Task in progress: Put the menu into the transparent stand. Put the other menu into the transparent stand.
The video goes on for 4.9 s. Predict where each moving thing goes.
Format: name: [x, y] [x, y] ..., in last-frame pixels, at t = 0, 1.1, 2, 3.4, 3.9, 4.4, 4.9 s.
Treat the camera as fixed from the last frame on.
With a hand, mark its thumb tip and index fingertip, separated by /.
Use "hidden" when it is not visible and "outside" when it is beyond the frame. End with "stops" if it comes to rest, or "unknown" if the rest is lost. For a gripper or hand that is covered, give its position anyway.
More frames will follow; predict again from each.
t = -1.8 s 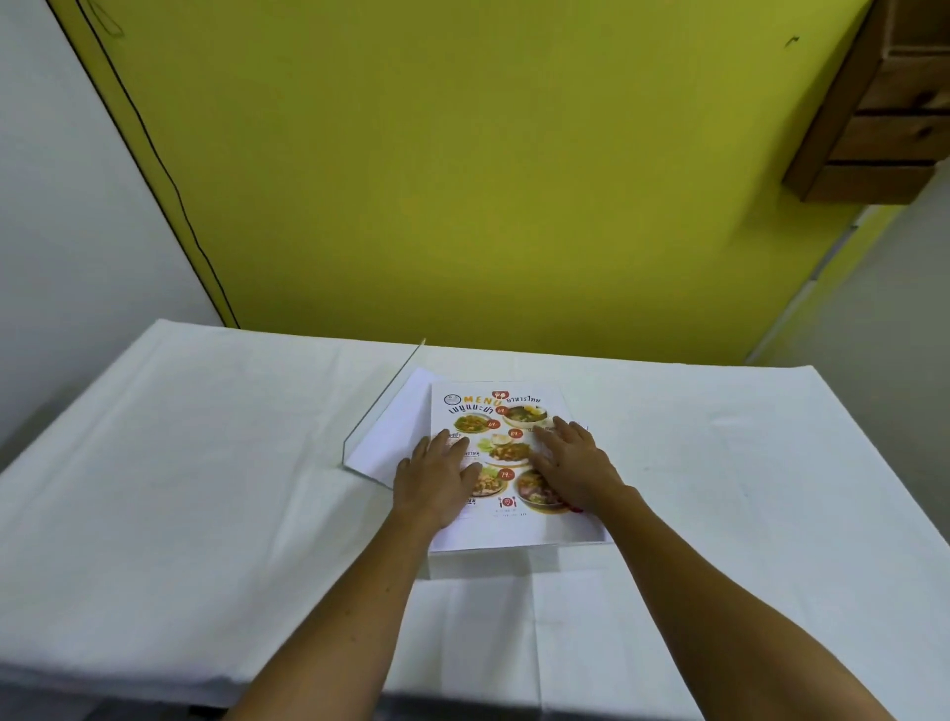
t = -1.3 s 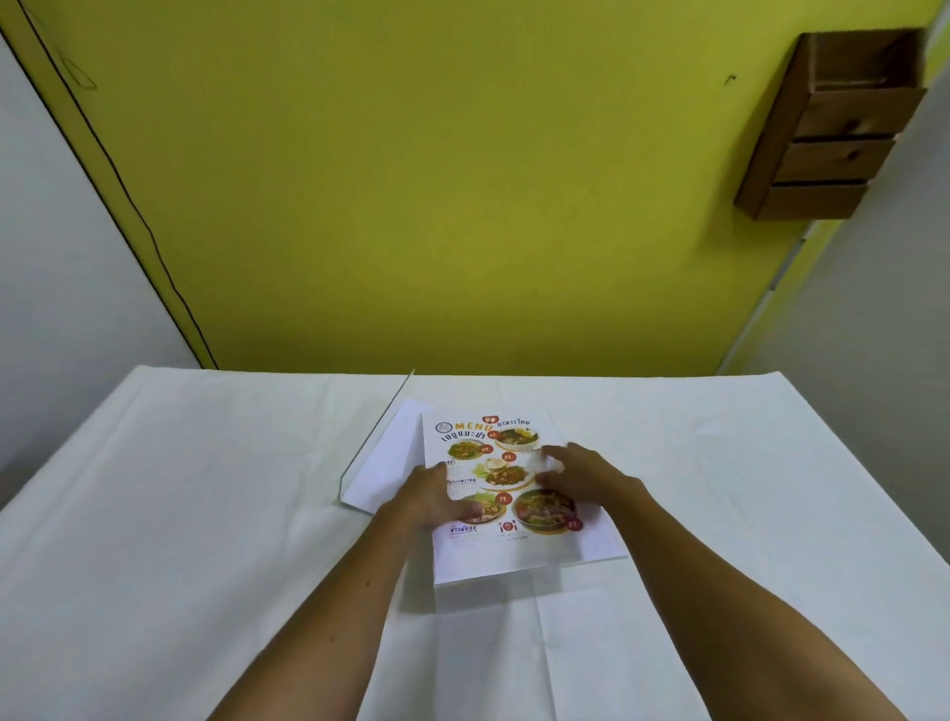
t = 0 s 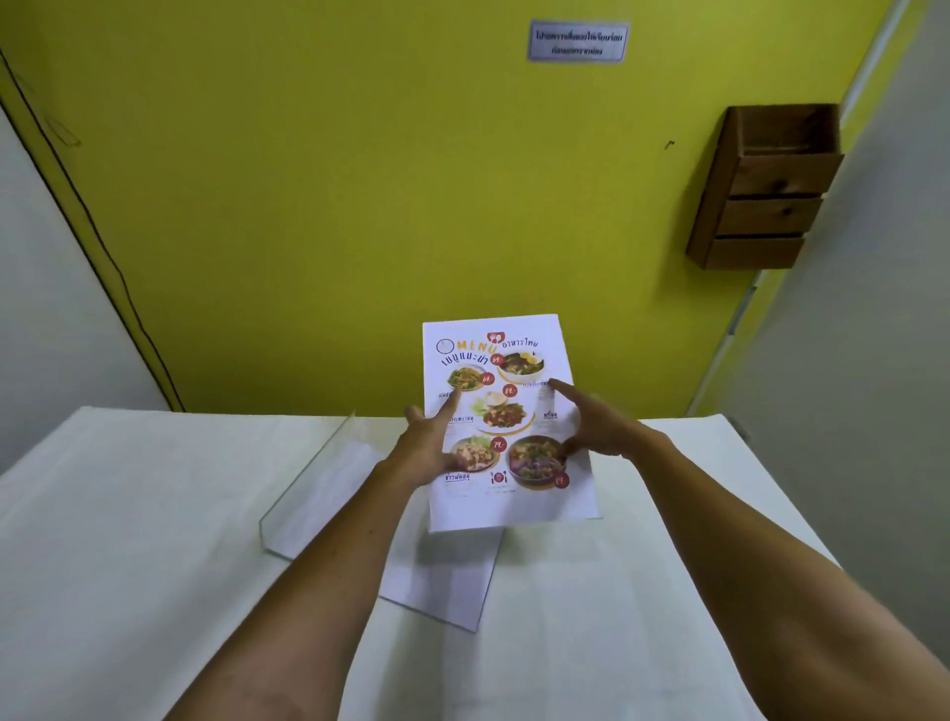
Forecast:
Thai food menu in clear stand: [505, 413] [530, 378] stops
Chinese food menu in clear stand: [404, 532] [404, 532] [404, 532] [397, 524] [370, 441] [265, 410] [283, 407]
left hand: [470, 460]/[450, 386] [482, 426]/[490, 364] [460, 472]/[451, 416] [456, 611]/[428, 564] [293, 474]/[326, 467] [115, 373]/[180, 409] [261, 469]/[199, 417]
right hand: [559, 456]/[553, 382] [565, 417]/[577, 363] [588, 417]/[599, 381] [483, 459]/[487, 463] [439, 363]/[428, 372] [336, 403]/[342, 335] [343, 412]/[343, 344]

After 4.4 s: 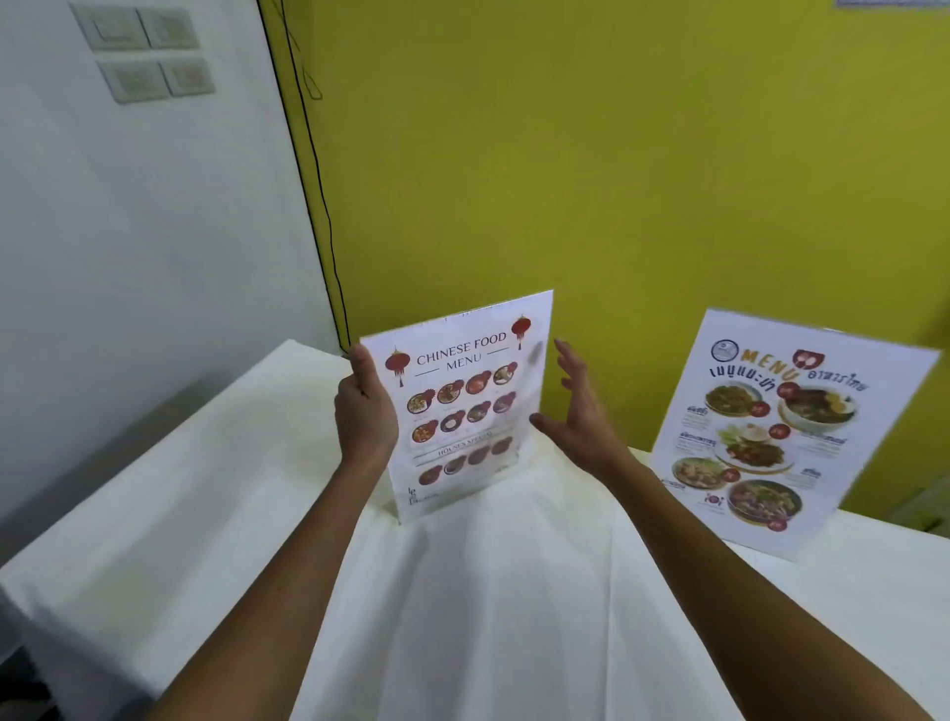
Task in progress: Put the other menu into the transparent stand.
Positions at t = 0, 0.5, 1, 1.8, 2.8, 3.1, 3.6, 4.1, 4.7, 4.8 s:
Chinese food menu in clear stand: [462, 407] [475, 406] [517, 387] [546, 398] [531, 384] [438, 344] [362, 331] stops
left hand: [349, 346]/[391, 391] [448, 471]/[403, 402] [467, 431]/[459, 350] [502, 445]/[490, 361] [486, 422]/[473, 336] [393, 377]/[380, 295] [314, 358]/[309, 285] stops
right hand: [534, 419]/[558, 344] [534, 426]/[553, 353] [573, 421]/[607, 348] [582, 462]/[617, 382] [566, 444]/[590, 361] [459, 397]/[478, 318] [381, 371]/[385, 308] [386, 369]/[383, 300] stops

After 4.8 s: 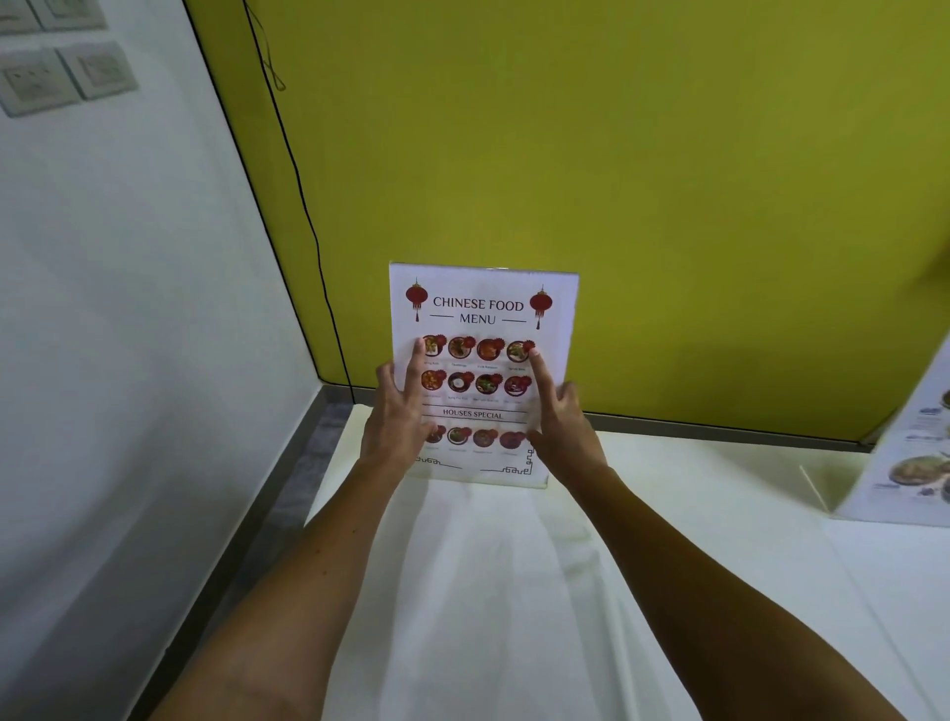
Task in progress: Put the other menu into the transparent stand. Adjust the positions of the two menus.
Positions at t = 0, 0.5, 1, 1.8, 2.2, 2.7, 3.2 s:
Thai food menu in clear stand: [913, 450] [913, 450] [913, 450] outside outside outside outside
left hand: [433, 420]/[415, 339] [458, 389]/[429, 339] [742, 452]/[758, 386] [932, 485]/[922, 393] [907, 463]/[918, 395] outside outside
right hand: [537, 422]/[533, 347] [576, 435]/[586, 365] [855, 452]/[892, 382] outside outside outside outside

